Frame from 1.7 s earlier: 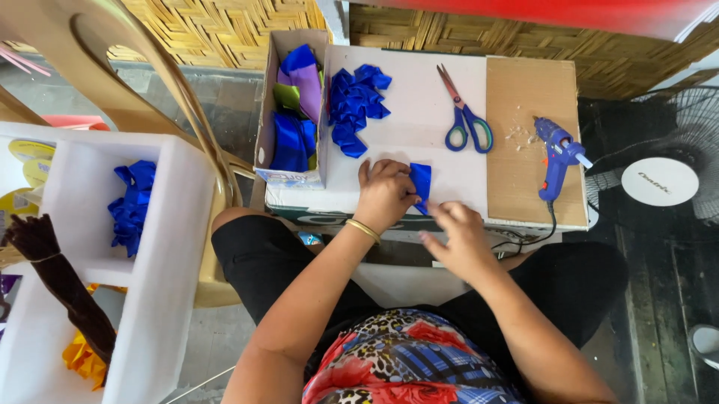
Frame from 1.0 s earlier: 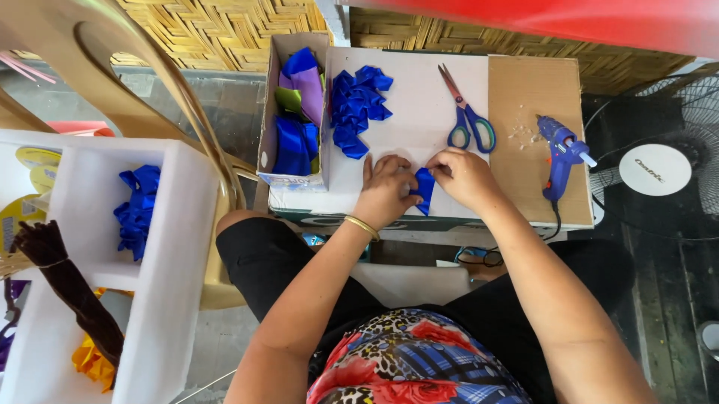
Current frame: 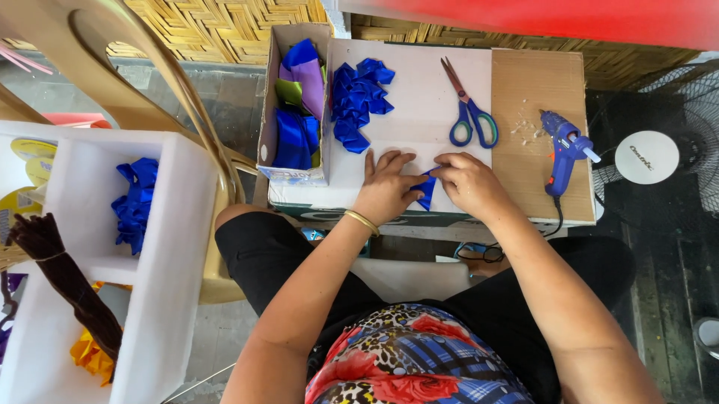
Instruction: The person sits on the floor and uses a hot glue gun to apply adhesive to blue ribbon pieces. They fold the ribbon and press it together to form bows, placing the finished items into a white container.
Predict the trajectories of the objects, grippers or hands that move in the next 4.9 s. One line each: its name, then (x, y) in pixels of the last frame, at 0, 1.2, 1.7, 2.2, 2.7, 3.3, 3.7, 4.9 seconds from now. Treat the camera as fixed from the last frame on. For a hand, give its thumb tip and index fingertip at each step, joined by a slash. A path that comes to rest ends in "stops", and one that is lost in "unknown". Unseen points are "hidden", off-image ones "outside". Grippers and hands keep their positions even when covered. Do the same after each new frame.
blue ribbon piece: (426, 191) (428, 189) (427, 187) (428, 186) (428, 188) (424, 189) (423, 191) (441, 210)
left hand: (421, 197)/(425, 180) (423, 200)/(425, 181) (422, 198)/(425, 181) (423, 197)/(426, 181) (423, 199)/(425, 181) (422, 199)/(425, 179) (421, 199)/(422, 181) (433, 214)/(428, 208)
right hand: (444, 176)/(434, 179) (430, 213)/(433, 208) (432, 198)/(436, 196) (431, 200)/(433, 198) (446, 177)/(447, 170) (437, 181)/(438, 175) (438, 192)/(436, 191) (456, 215)/(452, 207)

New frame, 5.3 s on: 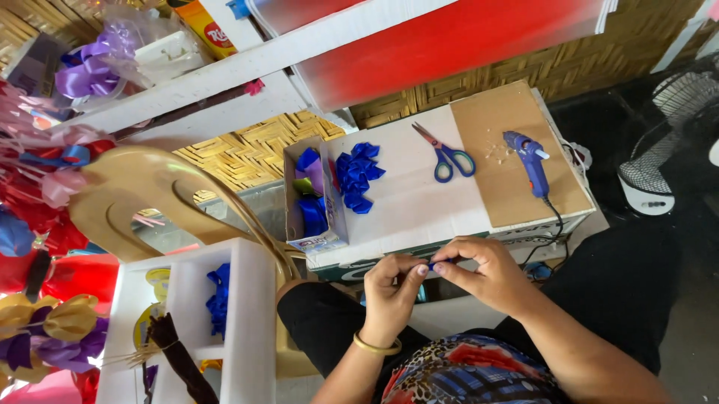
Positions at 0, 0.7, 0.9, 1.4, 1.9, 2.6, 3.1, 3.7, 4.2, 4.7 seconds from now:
blue ribbon piece: (433, 267) (429, 287) (433, 285) (424, 289) (424, 282) (423, 288) (413, 286) (453, 265) (461, 248) (467, 234)
left hand: (425, 267)/(424, 266) (408, 282)/(422, 258) (429, 282)/(428, 274) (420, 277)/(419, 281) (410, 281)/(416, 270) (415, 288)/(418, 287) (415, 285)/(414, 271) (421, 280)/(422, 270) (420, 278)/(425, 267) (404, 271)/(403, 260)
right hand: (435, 268)/(430, 265) (437, 282)/(435, 278) (434, 284)/(432, 278) (430, 286)/(426, 280) (437, 279)/(433, 274) (422, 288)/(423, 292) (418, 288)/(426, 290) (466, 239)/(457, 233) unknown

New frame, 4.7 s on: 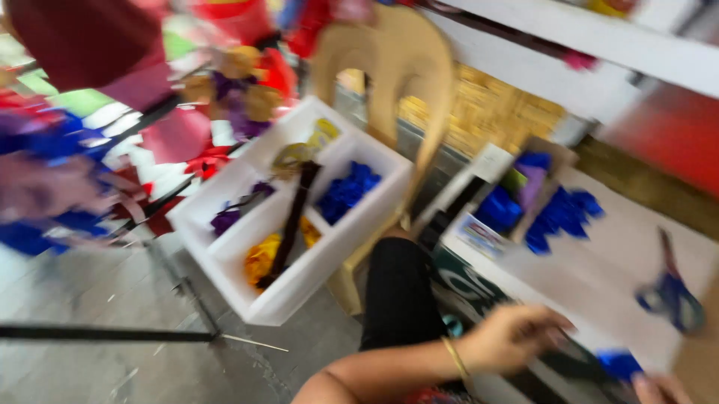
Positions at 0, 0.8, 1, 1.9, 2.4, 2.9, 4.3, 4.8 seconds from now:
blue hot glue gun: outside outside outside outside (690, 364) (677, 356) (669, 379) outside
left hand: (555, 338)/(567, 330) (492, 213)/(487, 217) (490, 209)/(487, 214) (588, 325)/(584, 324) (582, 332)/(598, 315) (583, 333)/(600, 314) (580, 325)/(600, 312) (583, 326)/(595, 330)
right hand: (649, 398)/(637, 376) (569, 284)/(564, 282) (660, 347)/(632, 359) outside (656, 369)/(675, 386) (651, 360)/(672, 380) (646, 385)/(667, 394) outside

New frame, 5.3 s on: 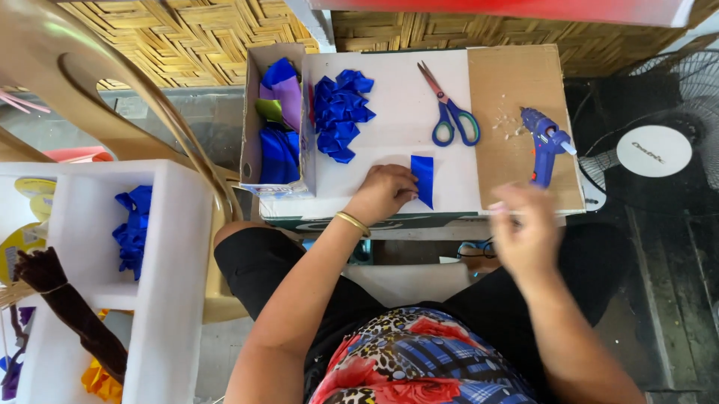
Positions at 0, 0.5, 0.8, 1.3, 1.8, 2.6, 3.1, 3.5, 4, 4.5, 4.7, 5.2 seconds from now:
left hand: (414, 196)/(416, 191) (418, 196)/(415, 191) (417, 196)/(415, 191) (419, 194)/(415, 191) (421, 194)/(416, 188) (421, 194)/(424, 170) (422, 194)/(425, 177) (422, 195)/(424, 177) (423, 202)/(424, 183) stops
right hand: (494, 207)/(501, 191) (422, 228)/(426, 204) (418, 229)/(426, 203) (418, 229)/(425, 205) (439, 180)/(438, 161) (437, 169)/(437, 171) (439, 171)/(435, 175) (438, 216)/(433, 200) (430, 220)/(429, 213) (431, 200)/(435, 194) (430, 200)/(434, 198) (443, 175)/(443, 167)

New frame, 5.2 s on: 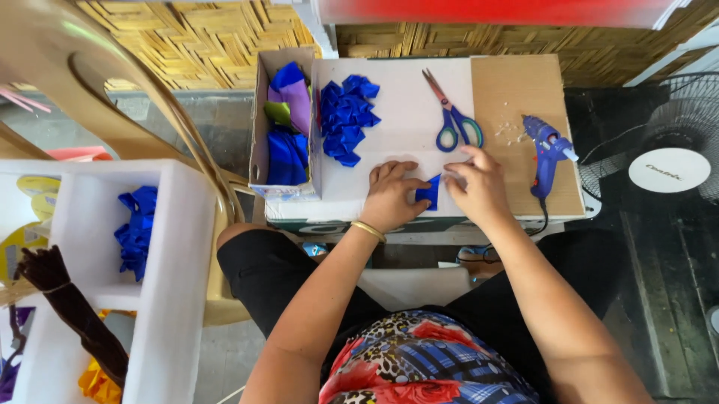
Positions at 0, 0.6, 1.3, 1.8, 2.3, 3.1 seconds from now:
blue ribbon piece: (428, 194) (425, 196) (425, 194) (438, 203) (436, 247) (377, 227)
left hand: (426, 204)/(428, 187) (425, 203)/(422, 187) (424, 194)/(423, 180) (423, 204)/(420, 197) (436, 237)/(435, 226) (329, 237)/(334, 228)
right hand: (446, 180)/(446, 172) (439, 193)/(437, 189) (440, 205)/(433, 200) (445, 214)/(445, 208) (439, 244)/(440, 242) (394, 221)/(388, 212)

